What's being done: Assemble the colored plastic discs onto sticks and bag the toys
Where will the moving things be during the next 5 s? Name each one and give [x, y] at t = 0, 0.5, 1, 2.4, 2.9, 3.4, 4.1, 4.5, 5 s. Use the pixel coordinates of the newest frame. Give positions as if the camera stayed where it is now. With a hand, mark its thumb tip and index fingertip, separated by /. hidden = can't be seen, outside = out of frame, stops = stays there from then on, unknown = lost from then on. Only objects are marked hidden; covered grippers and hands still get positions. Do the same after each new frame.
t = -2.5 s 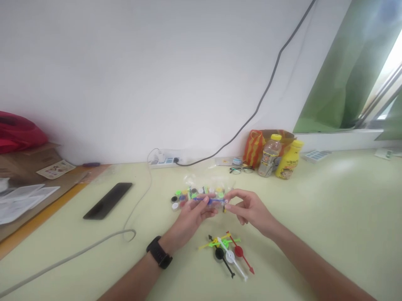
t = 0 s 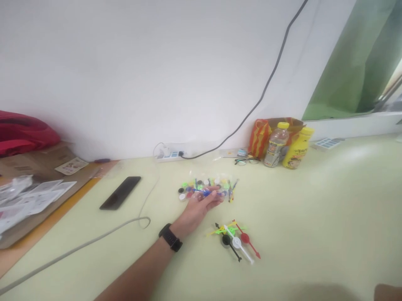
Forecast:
clear plastic bag: [210, 186] [211, 187] [207, 183] [208, 185] [209, 185] [209, 185] [198, 186] stops
blue disc-and-arrow toy: [207, 193] [206, 193] [203, 192] [203, 192] [205, 193] [208, 195] [196, 192] stops
yellow disc-and-arrow toy: [221, 230] [221, 230] [221, 230] [231, 182] [214, 186] [207, 188] hidden hidden hidden
black disc-and-arrow toy: [226, 240] [226, 240] [226, 240] [226, 240] [226, 240] [226, 240] [226, 240] [225, 241] [236, 183]
left hand: [215, 193]/[219, 189] [216, 193]/[218, 188] [212, 189]/[216, 187] [212, 189]/[212, 181] [215, 191]/[218, 189] [218, 195]/[222, 191] [208, 187]/[212, 185] stops

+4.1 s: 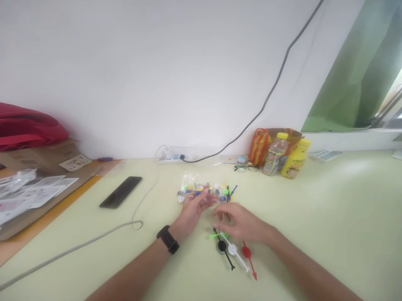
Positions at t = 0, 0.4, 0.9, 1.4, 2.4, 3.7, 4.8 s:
clear plastic bag: [198, 188] [199, 188] [200, 189] [208, 189] [219, 194] [210, 207] [211, 205]
blue disc-and-arrow toy: [196, 194] [197, 195] [197, 194] [206, 197] [224, 202] [216, 213] [217, 209]
black disc-and-arrow toy: [222, 246] [222, 245] [235, 188] [218, 191] [223, 193] [207, 210] [208, 209]
green disc-and-arrow toy: [224, 235] [224, 235] [224, 235] [224, 235] [224, 235] [237, 226] [216, 198]
left hand: [208, 190]/[211, 189] [210, 192]/[212, 190] [209, 191]/[210, 188] [215, 196]/[218, 194] [203, 190]/[216, 195] [219, 218]/[215, 201] [218, 220]/[215, 198]
right hand: [218, 226]/[215, 221] [216, 228]/[213, 232] [244, 180]/[243, 179] [232, 189]/[232, 187] [240, 189]/[236, 185] [244, 224]/[237, 223] [226, 184]/[224, 186]

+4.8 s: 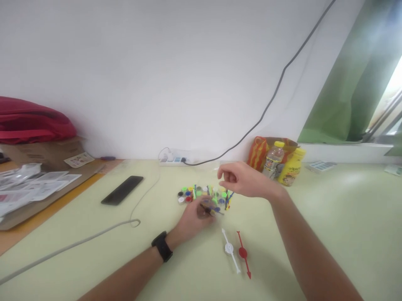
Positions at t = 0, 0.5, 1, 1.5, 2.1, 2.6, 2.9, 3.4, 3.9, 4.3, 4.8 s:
clear plastic bag: [210, 206] [205, 203] [206, 207] [209, 205] [207, 198] [207, 199] [206, 198] [207, 199] [206, 200] [207, 206] [209, 205]
green disc-and-arrow toy: [215, 199] [207, 203] [208, 204] [208, 204] [207, 204] [207, 205] [206, 205] [207, 206] [207, 207] [208, 209] [210, 209]
white disc-and-arrow toy: [229, 248] [230, 248] [214, 213] [213, 191] hidden hidden hidden hidden hidden hidden hidden
red disc-and-arrow toy: [242, 253] [242, 253] [242, 253] [242, 253] [242, 253] [244, 254] [243, 254] [243, 254] [220, 219] [208, 184] [204, 205]
left hand: [217, 220]/[214, 199] [215, 213]/[208, 190] [214, 213]/[209, 188] [214, 215]/[213, 193] [214, 209]/[209, 193] [214, 208]/[211, 197] [214, 208]/[211, 197] [214, 210]/[211, 198] [215, 211]/[214, 200] stops
right hand: [226, 184]/[224, 185] [228, 236]/[227, 238] [230, 205]/[229, 208] [222, 187]/[217, 185] [235, 215]/[233, 211] [244, 243]/[234, 235] [243, 244]/[233, 237] [242, 245]/[232, 237] [227, 208]/[225, 206] [217, 181]/[213, 183] [216, 178]/[214, 181]

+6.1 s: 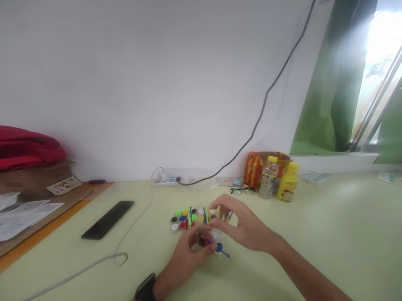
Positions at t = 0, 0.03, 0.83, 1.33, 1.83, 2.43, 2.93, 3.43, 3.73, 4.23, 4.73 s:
clear plastic bag: [214, 239] [213, 239] [215, 254] [214, 262] [214, 268] [217, 272] [217, 278] [216, 265] [215, 266] [219, 259] [220, 261]
blue disc-and-arrow toy: [219, 247] [220, 248] [218, 268] [217, 276] [217, 280] [220, 283] [220, 290] [220, 277] [218, 279] [224, 269] [226, 272]
yellow disc-and-arrow toy: hidden hidden hidden hidden [214, 291] [216, 295] outside [219, 289] [217, 291] [223, 281] [225, 284]
black disc-and-arrow toy: [202, 242] [202, 243] [202, 259] [199, 267] [198, 270] [201, 277] [200, 282] [202, 269] [200, 271] [207, 268] [208, 269]
green disc-and-arrow toy: hidden hidden [210, 265] [208, 273] [208, 278] [212, 284] [212, 292] [211, 277] [210, 280] [217, 272] [218, 274]
white disc-and-arrow toy: [215, 235] [215, 235] [219, 252] [217, 262] [216, 266] [218, 268] [218, 274] [218, 262] [218, 263] [222, 256] [224, 259]
red disc-and-arrow toy: [207, 240] [208, 241] [208, 254] [206, 260] [207, 265] [209, 272] [208, 277] [206, 266] [205, 268] [211, 264] [213, 266]
left hand: [216, 247]/[213, 232] [216, 247]/[214, 234] [211, 235]/[212, 237] [213, 239]/[209, 248] [206, 240]/[206, 245] [205, 246]/[203, 248] [205, 250]/[205, 247] [202, 245]/[204, 242] [201, 247]/[204, 242] [208, 230]/[206, 231] [205, 230]/[208, 228]
right hand: [216, 223]/[212, 212] [216, 225]/[211, 208] [218, 234]/[219, 237] [217, 237]/[216, 242] [218, 238]/[219, 243] [219, 237]/[218, 243] [219, 240]/[218, 246] [221, 232]/[221, 237] [221, 233]/[221, 237] [223, 230]/[221, 230] [227, 229]/[221, 230]

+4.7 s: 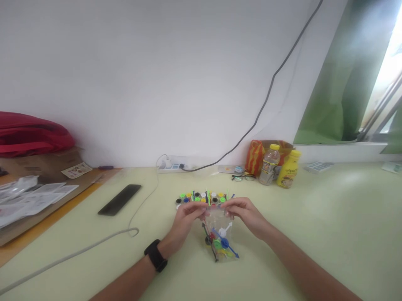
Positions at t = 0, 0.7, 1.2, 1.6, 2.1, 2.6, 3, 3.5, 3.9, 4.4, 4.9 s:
clear plastic bag: [219, 234] [218, 236] [218, 241] [219, 239] [218, 232] [217, 229] [218, 228] [215, 225] [216, 225] [216, 229] [216, 237]
blue disc-and-arrow toy: [224, 242] [223, 245] [224, 251] [225, 247] [223, 238] [222, 236] [224, 233] [221, 229] [221, 230] [223, 234] [222, 243]
yellow disc-and-arrow toy: [223, 252] [222, 255] [222, 262] [225, 256] [223, 247] [221, 245] [223, 242] [220, 238] [221, 238] [222, 242] [220, 253]
black disc-and-arrow toy: [209, 240] [206, 243] [207, 248] [209, 243] [208, 237] [207, 233] [209, 231] [206, 228] [207, 228] [209, 232] [207, 239]
green disc-and-arrow toy: [217, 244] [216, 247] [217, 253] [218, 248] [217, 240] [215, 238] [217, 236] [214, 232] [214, 232] [217, 236] [216, 245]
white disc-and-arrow toy: [222, 232] [220, 235] [221, 240] [223, 236] [222, 228] [220, 226] [222, 224] [219, 221] [219, 221] [222, 225] [221, 233]
red disc-and-arrow toy: [212, 237] [210, 239] [211, 243] [213, 238] [211, 232] [210, 229] [213, 227] [210, 224] [210, 224] [212, 228] [210, 236]
left hand: [206, 208]/[209, 208] [211, 211]/[212, 210] [210, 212]/[212, 220] [212, 215]/[212, 213] [206, 210]/[208, 209] [208, 209]/[207, 202] [210, 210]/[210, 209] [206, 208]/[207, 206] [206, 208]/[207, 209] [210, 213]/[210, 212] [215, 217]/[217, 214]
right hand: [226, 208]/[220, 209] [221, 213]/[220, 209] [219, 214]/[221, 220] [221, 211]/[221, 214] [224, 209]/[220, 209] [222, 206]/[219, 206] [223, 205]/[222, 206] [224, 204]/[221, 199] [226, 205]/[221, 205] [222, 207]/[217, 207] [218, 213]/[217, 219]

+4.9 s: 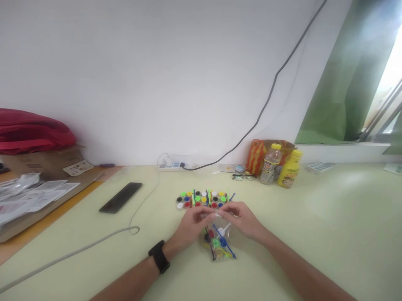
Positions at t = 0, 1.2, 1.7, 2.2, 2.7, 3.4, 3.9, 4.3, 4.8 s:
clear plastic bag: [218, 237] [255, 192] [270, 201] stops
blue disc-and-arrow toy: [223, 242] [258, 197] hidden hidden hidden hidden hidden hidden hidden
red disc-and-arrow toy: [211, 234] [249, 189] hidden hidden hidden hidden hidden hidden hidden
blue plastic stick: [231, 198] [231, 198] [231, 198] [231, 203] [231, 201] [230, 210] [228, 214] [228, 204] [224, 210]
blue plastic disc: [220, 205] [220, 205] [220, 205] [220, 205] [220, 205] [218, 215] [215, 221] [214, 217] [211, 213]
left hand: [215, 216]/[217, 213] [213, 213]/[211, 229] [208, 224]/[220, 208] [213, 233]/[225, 222] [218, 235]/[223, 218] [218, 230]/[221, 215] [221, 230]/[218, 222] [219, 225]/[217, 216] [216, 218]/[217, 212]
right hand: [219, 212]/[217, 218] [257, 184]/[258, 188] [242, 199]/[240, 199] [234, 201]/[232, 204] [235, 203]/[232, 205] [225, 221]/[228, 222] [216, 222]/[220, 223] [224, 205]/[217, 209] [223, 210]/[213, 210]

